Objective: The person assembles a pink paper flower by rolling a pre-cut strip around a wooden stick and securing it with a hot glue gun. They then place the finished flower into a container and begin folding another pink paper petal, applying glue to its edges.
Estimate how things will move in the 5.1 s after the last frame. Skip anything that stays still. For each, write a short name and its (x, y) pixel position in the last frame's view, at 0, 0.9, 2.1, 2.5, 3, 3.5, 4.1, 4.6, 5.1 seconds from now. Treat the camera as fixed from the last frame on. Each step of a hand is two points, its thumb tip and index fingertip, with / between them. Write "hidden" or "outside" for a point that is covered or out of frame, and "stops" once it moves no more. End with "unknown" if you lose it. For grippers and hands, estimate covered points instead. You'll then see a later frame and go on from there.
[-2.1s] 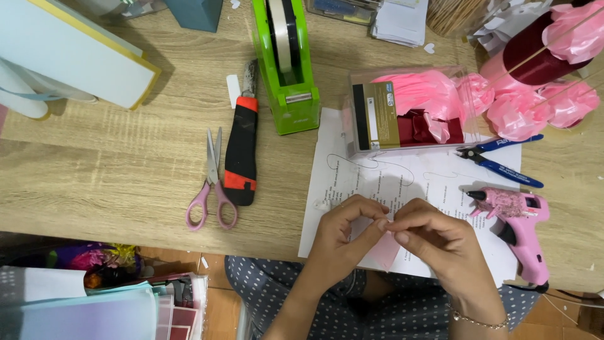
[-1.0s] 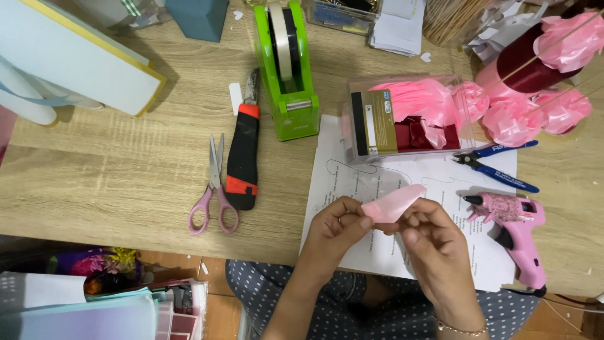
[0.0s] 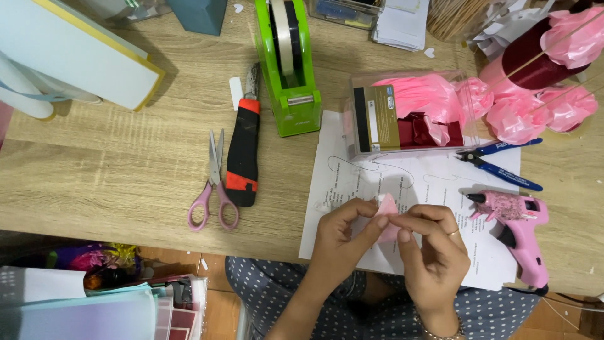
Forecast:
pink hot glue gun: (519, 222) (519, 222) (519, 222) (519, 222) (519, 222) (519, 222) (517, 222) (524, 233) (443, 261)
pink ribbon petal: (387, 219) (389, 232) (435, 132) stops
pink ribbon petal: hidden hidden hidden (476, 97) (394, 236) (393, 230) stops
left hand: (385, 220)/(383, 223) (389, 225)/(387, 235) (356, 207)/(367, 206) (354, 207)/(374, 209) (390, 228)/(395, 204) (383, 221)/(390, 208) (383, 220)/(386, 200) (382, 220)/(386, 199) (385, 221)/(391, 200)
right hand: (405, 227)/(398, 219) (404, 225)/(393, 218) (461, 92)/(457, 81) (466, 84)/(466, 80) (416, 221)/(412, 221) (522, 250)/(537, 244) (530, 247)/(517, 235) (527, 261)/(501, 229) (422, 263)/(424, 241)

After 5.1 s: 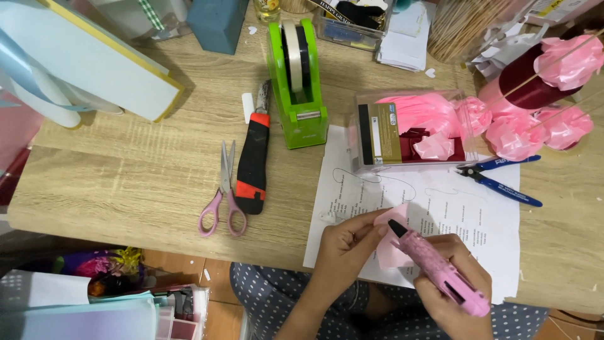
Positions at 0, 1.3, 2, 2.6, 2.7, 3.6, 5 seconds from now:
pink hot glue gun: (444, 272) (453, 291) (468, 292) (488, 259) (490, 240) (488, 233) (488, 233)
pink ribbon petal: (392, 236) (391, 229) (389, 230) (389, 233) (391, 236) (398, 247) (389, 268)
left hand: (386, 230)/(393, 210) (382, 221)/(389, 204) (380, 221)/(388, 205) (381, 225)/(379, 218) (381, 226)/(376, 226) (392, 242)/(396, 231) (394, 241)/(390, 245)
right hand: (424, 274)/(425, 253) (434, 307)/(431, 282) (447, 310)/(456, 274) (467, 278)/(475, 282) (481, 257)/(501, 274) (407, 234)/(412, 242) (408, 248)/(398, 222)

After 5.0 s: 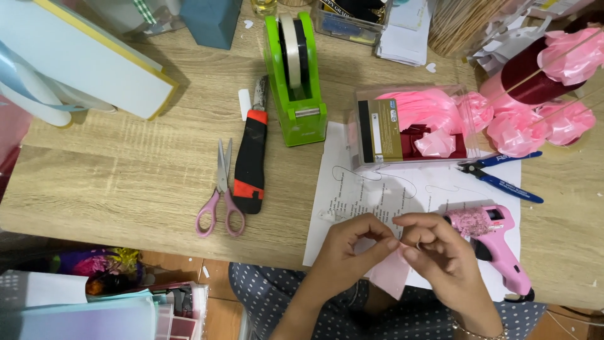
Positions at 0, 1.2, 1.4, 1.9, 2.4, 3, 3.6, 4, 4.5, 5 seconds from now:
pink ribbon petal: (390, 269) (392, 235) (387, 235) (391, 243) (394, 245) (396, 243) (470, 143) (446, 142) stops
pink ribbon petal: hidden hidden hidden hidden hidden hidden hidden hidden (472, 116) (404, 260)
left hand: (395, 242)/(391, 246) (389, 233)/(385, 241) (384, 230)/(388, 238) (393, 236)/(391, 243) (393, 238)/(393, 239) (398, 243)/(392, 245) (377, 229)/(381, 227) (368, 217)/(386, 222) (369, 219)/(385, 226) (390, 240)/(401, 217)
right hand: (409, 249)/(399, 223) (406, 232)/(410, 234) (401, 232)/(400, 231) (399, 237)/(397, 228) (409, 232)/(394, 228) (401, 243)/(398, 247) (496, 136)/(504, 134) (467, 117)/(465, 108) (456, 115)/(459, 114) (418, 241)/(402, 234)

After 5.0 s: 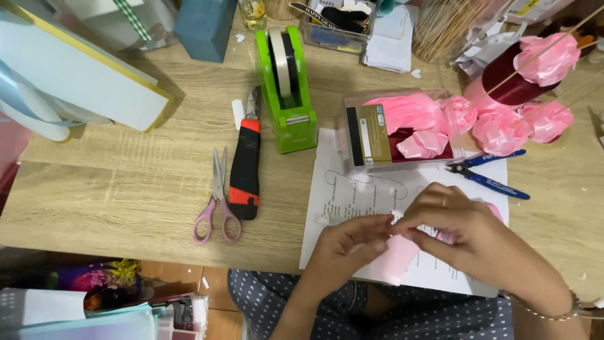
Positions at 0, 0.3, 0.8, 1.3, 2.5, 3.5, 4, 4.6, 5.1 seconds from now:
pink hot glue gun: (486, 215) (486, 215) (503, 234) (447, 268) (465, 292) (456, 282) (469, 227) stops
pink ribbon petal: (394, 257) (386, 252) (387, 238) (390, 236) (386, 228) (383, 229) (381, 231) (386, 239) (387, 246)
left hand: (380, 238)/(391, 216) (382, 233)/(387, 218) (377, 223)/(375, 217) (380, 227)/(385, 210) (375, 224)/(380, 204) (369, 222)/(376, 207) (367, 223)/(368, 209) (373, 230)/(371, 230) (376, 234)/(382, 232)
right hand: (406, 237)/(391, 232) (476, 234)/(469, 227) (488, 259)/(505, 231) (427, 290)/(426, 265) (431, 267)/(433, 252) (445, 312)/(434, 286) (479, 245)/(494, 249) (477, 239)/(486, 234) (395, 234)/(402, 241)

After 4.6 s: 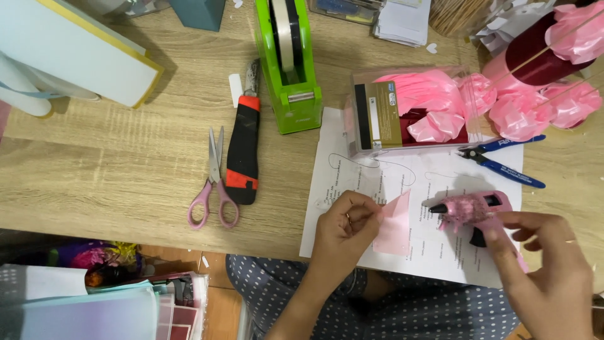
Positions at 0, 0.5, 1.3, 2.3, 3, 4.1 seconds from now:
pink ribbon petal: (394, 226) (394, 233) (390, 245) (390, 241) (387, 225) (388, 227)
left hand: (380, 216)/(378, 217) (383, 221)/(390, 218) (387, 222)/(389, 226) (376, 219)/(375, 221) (387, 230)/(384, 218) (387, 221)/(383, 228)
right hand: (490, 228)/(499, 222) (403, 221)/(411, 229) (443, 209)/(392, 223) (460, 227)/(428, 207) (384, 231)/(386, 232) (397, 216)/(392, 211)

